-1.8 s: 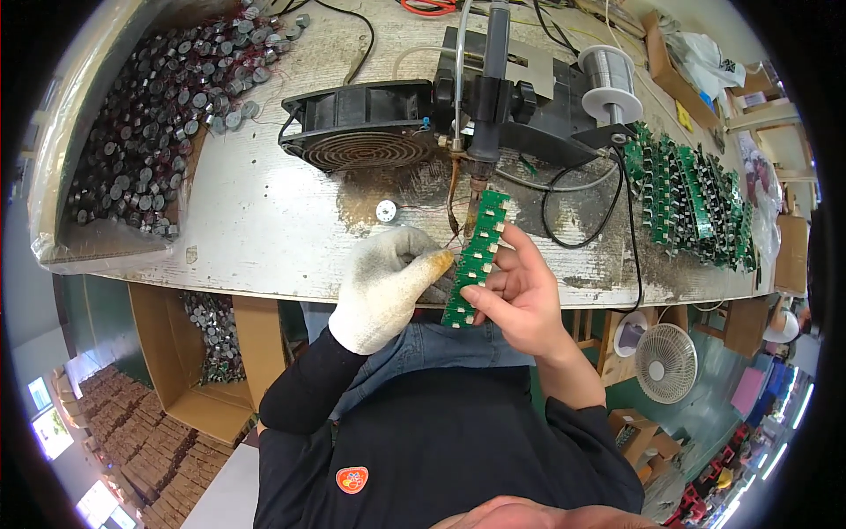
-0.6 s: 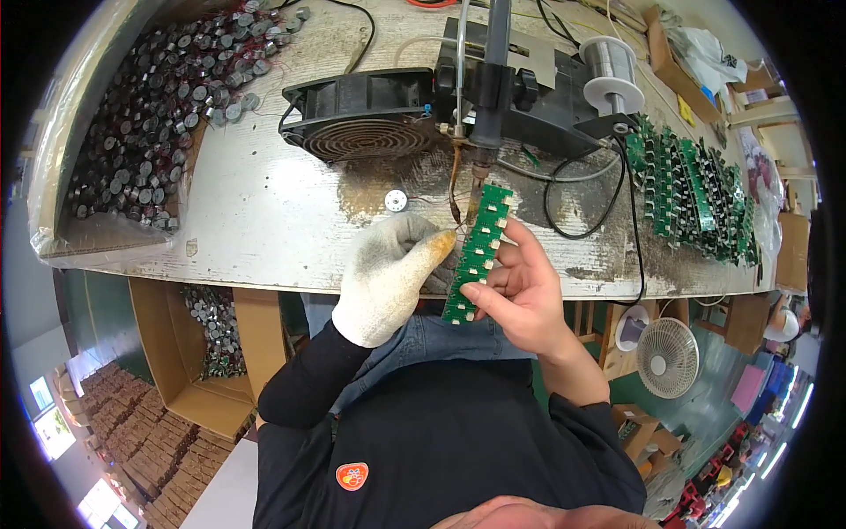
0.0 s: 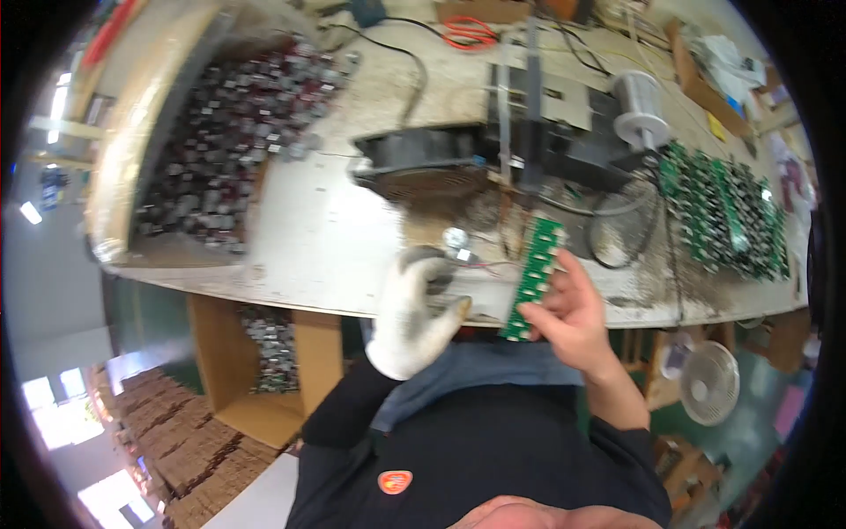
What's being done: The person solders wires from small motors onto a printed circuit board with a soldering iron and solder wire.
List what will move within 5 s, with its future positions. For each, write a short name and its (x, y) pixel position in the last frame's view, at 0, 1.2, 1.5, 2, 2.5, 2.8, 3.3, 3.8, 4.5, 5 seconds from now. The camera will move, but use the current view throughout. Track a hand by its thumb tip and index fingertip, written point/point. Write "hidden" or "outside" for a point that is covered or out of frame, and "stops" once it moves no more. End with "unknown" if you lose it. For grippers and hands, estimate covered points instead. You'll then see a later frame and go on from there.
bunch of small wired motors: (293, 139) (315, 150) (332, 212) (346, 222) stops
small silver motor with wires: hidden hidden hidden hidden hidden hidden (413, 252) (437, 258) stops
left hand: (459, 302)/(446, 264) (342, 174)/(327, 160) (357, 233)/(328, 190) (302, 147)/(300, 146) (289, 153)/(297, 144) (313, 228)/(314, 217) (469, 292)/(469, 278) (500, 284)/(499, 280) stops

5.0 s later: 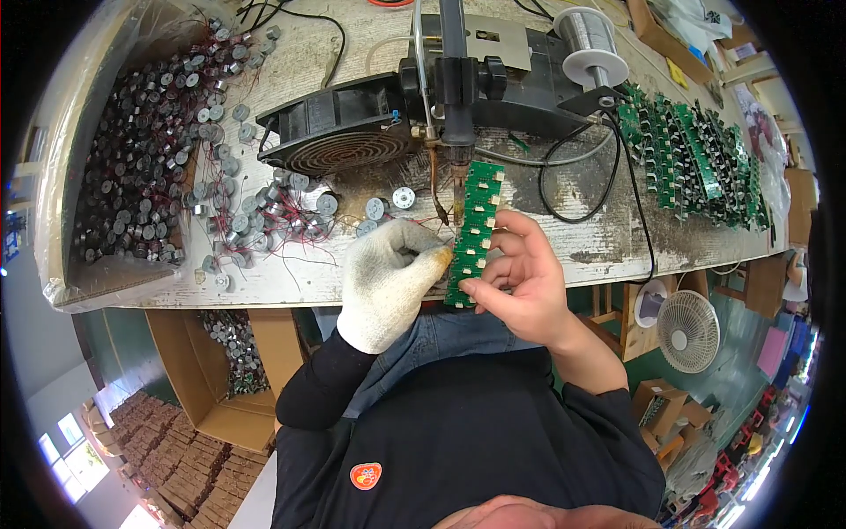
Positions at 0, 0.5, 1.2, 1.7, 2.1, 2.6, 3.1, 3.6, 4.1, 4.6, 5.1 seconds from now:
green circuit board strip: (475, 234) (476, 233) (475, 235) (475, 234) (477, 236) (487, 219) (491, 203) stops
small silver motor with wires: (366, 229) (367, 226) (367, 227) (365, 226) (367, 225) (369, 223) (370, 221) (389, 250) (373, 230) stops
left hand: (442, 251)/(437, 250) (442, 253)/(440, 255) (442, 253)/(440, 255) (444, 253)/(440, 255) (446, 256)/(442, 258) (394, 262)/(386, 245) (351, 233)/(351, 213) (372, 264)/(373, 250) (348, 249)/(348, 229) (301, 281)/(293, 267) (323, 262)/(325, 239)
right hand: (472, 287)/(489, 216) (471, 287)/(488, 215) (471, 288)/(488, 216) (470, 287)/(490, 216) (472, 291)/(490, 218) (480, 268)/(501, 203) (485, 249)/(505, 190) stops

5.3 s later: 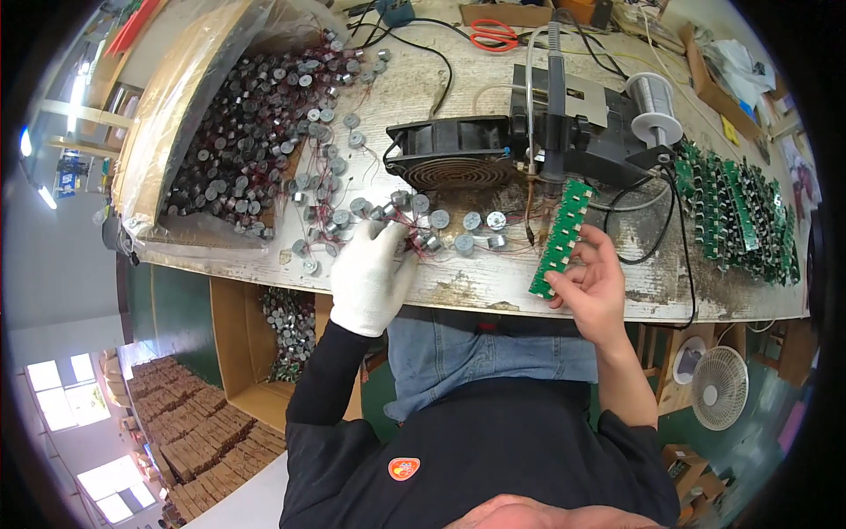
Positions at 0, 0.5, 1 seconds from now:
bunch of small wired motors: (375, 222) (335, 205) (335, 205)
left hand: (408, 252)/(405, 231) (323, 248)/(318, 225) (411, 249)/(397, 246)

